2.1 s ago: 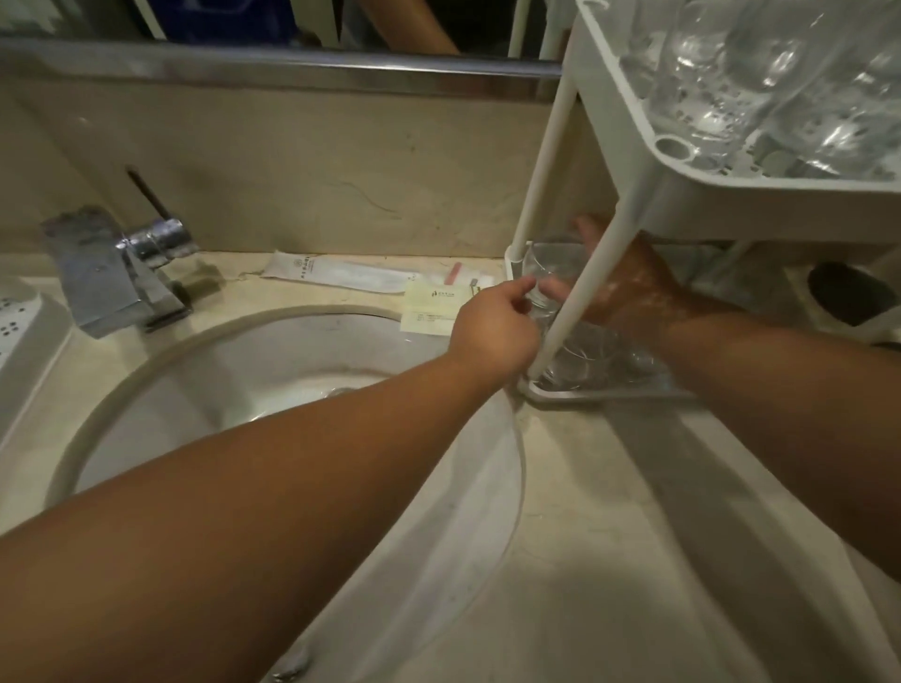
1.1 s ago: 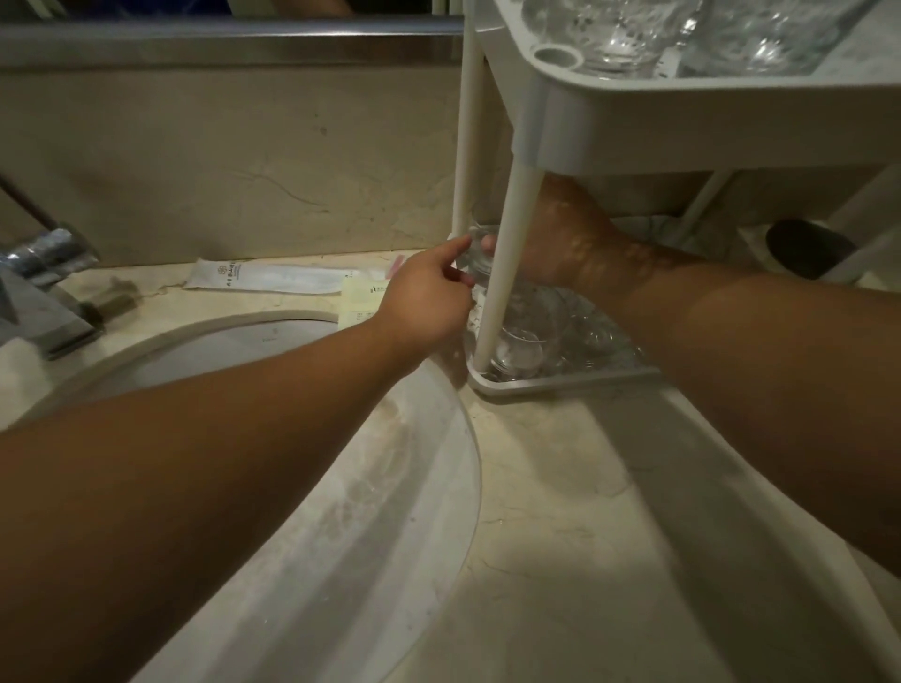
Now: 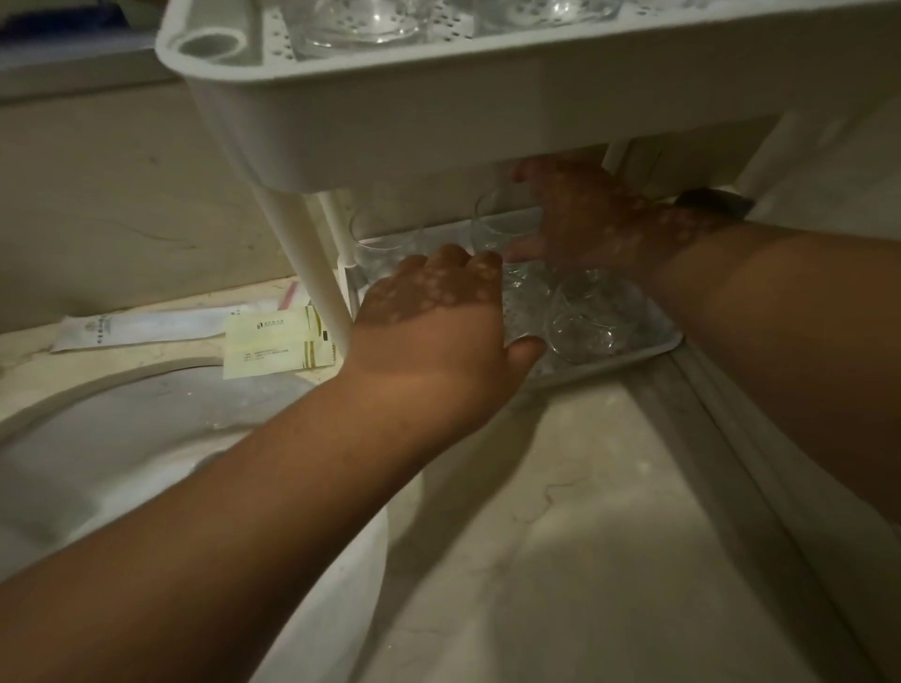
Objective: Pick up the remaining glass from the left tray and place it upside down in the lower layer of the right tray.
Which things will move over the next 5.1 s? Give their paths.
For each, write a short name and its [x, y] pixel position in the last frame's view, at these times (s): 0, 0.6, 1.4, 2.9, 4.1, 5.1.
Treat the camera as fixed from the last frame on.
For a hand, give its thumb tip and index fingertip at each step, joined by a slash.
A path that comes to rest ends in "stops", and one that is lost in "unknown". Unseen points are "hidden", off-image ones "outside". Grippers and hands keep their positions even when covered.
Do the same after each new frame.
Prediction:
clear drinking glass: [507, 228] [476, 228] [459, 231] stops
clear drinking glass: hidden hidden [582, 243] [528, 228] [520, 236] [520, 236]
clear drinking glass: [389, 359] [389, 359] hidden hidden [395, 326] [395, 317]
left hand: [544, 331]/[495, 251] [517, 335]/[486, 254] [516, 334]/[484, 268] [525, 346]/[483, 254] [404, 364]/[364, 316] [384, 389]/[309, 327]
right hand: [494, 255]/[511, 175] [457, 252]/[489, 195] [522, 253]/[562, 179] [491, 195]/[524, 147] [399, 363]/[382, 255] [410, 330]/[426, 226]

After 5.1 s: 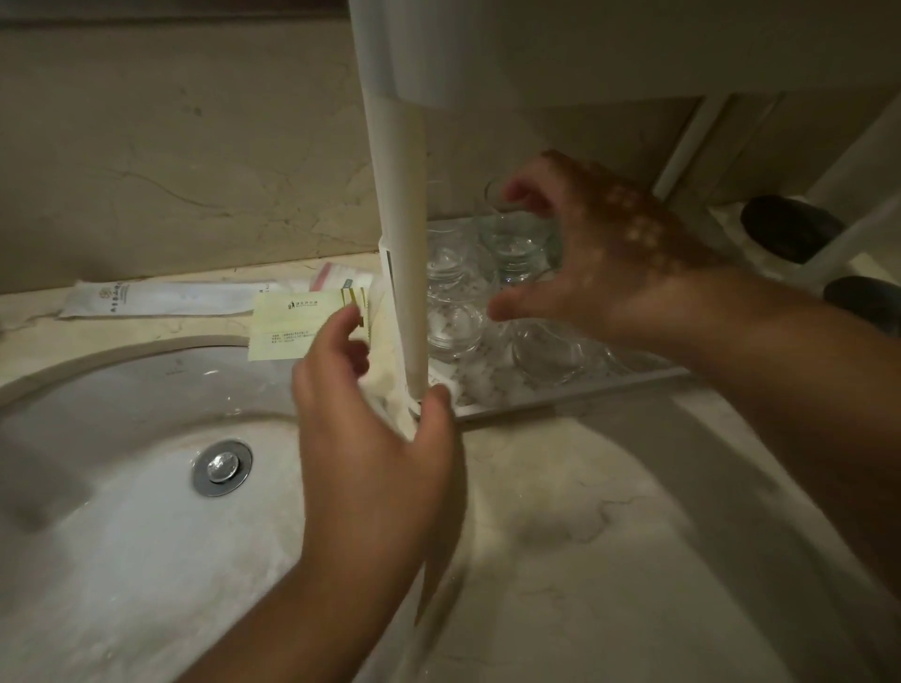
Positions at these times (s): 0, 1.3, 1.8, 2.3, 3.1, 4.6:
clear drinking glass: [546, 345] [544, 286] [541, 275] [546, 286] stops
clear drinking glass: [633, 355] [633, 355] [633, 355] [633, 355] [666, 294] [643, 282]
left hand: [441, 381]/[365, 305] [590, 362]/[527, 284] [591, 344]/[531, 266] [617, 361]/[595, 327] [637, 292]/[656, 319] [707, 329]/[624, 275]
right hand: [476, 317]/[498, 204] [531, 324]/[544, 225] [522, 310]/[547, 222] [582, 314]/[627, 199] [622, 306]/[680, 245] [626, 299]/[705, 221]

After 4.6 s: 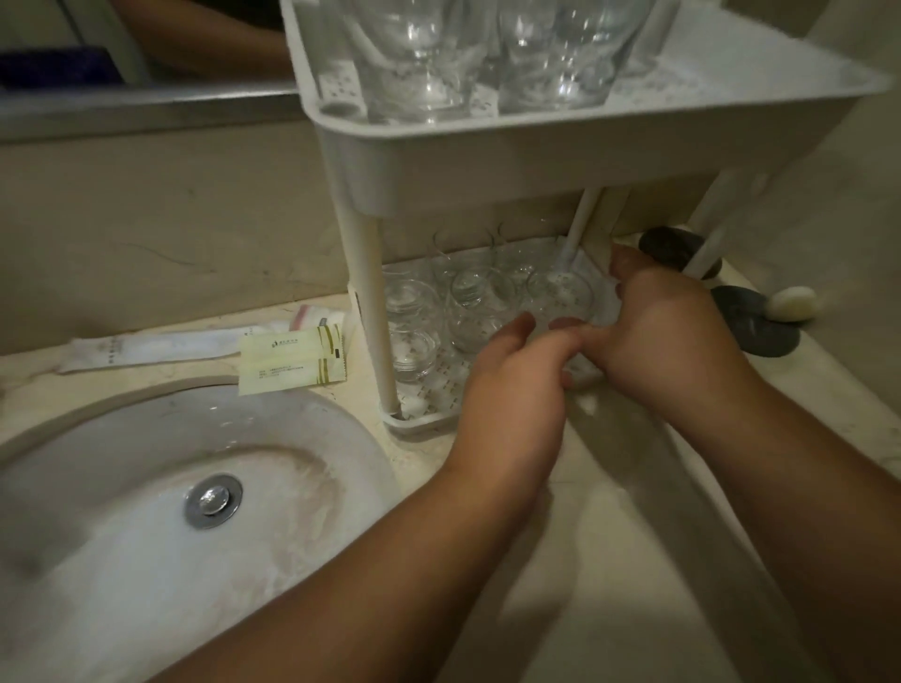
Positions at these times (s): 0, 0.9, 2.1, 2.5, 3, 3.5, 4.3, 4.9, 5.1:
clear glass tumbler: [418, 54] [418, 54] outside [446, 46] [450, 44] [452, 60] [448, 50] [435, 58] [435, 58]
clear glass tumbler: [563, 49] [563, 49] outside [556, 39] [558, 41] [660, 66] [781, 37] [789, 40] [789, 40]

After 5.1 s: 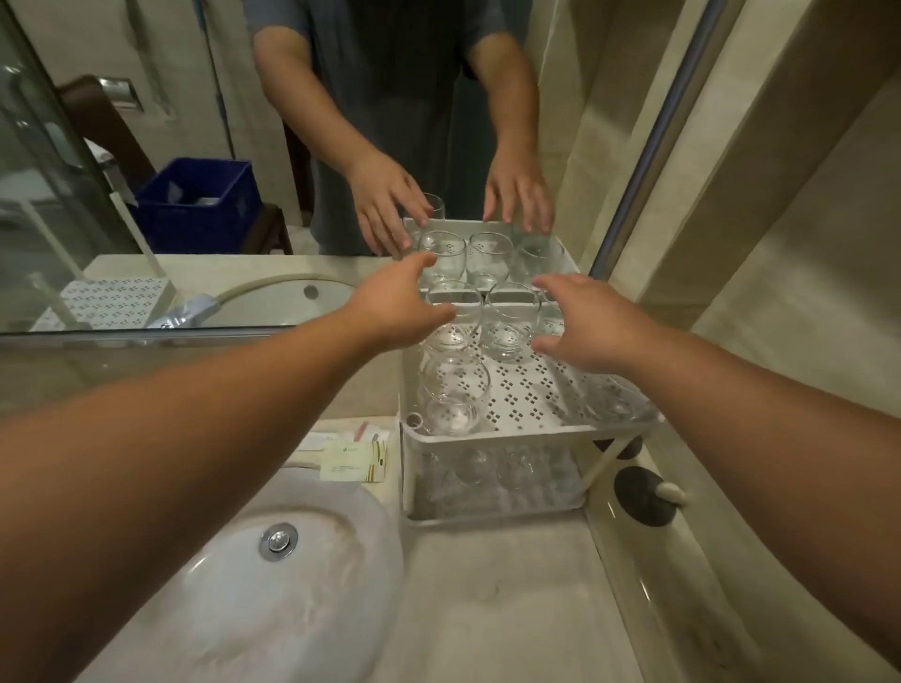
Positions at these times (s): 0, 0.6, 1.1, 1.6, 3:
clear glass tumbler: [553, 318] [554, 318] [554, 318] [576, 321] [580, 340]
left hand: [456, 307]/[433, 250] [466, 323]/[444, 266] [448, 324]/[431, 267] [450, 323]/[433, 269] [513, 326]/[500, 281]
right hand: [526, 343]/[531, 273] [494, 341]/[495, 262] [541, 325]/[532, 264] [567, 333]/[552, 265] [502, 334]/[505, 267]

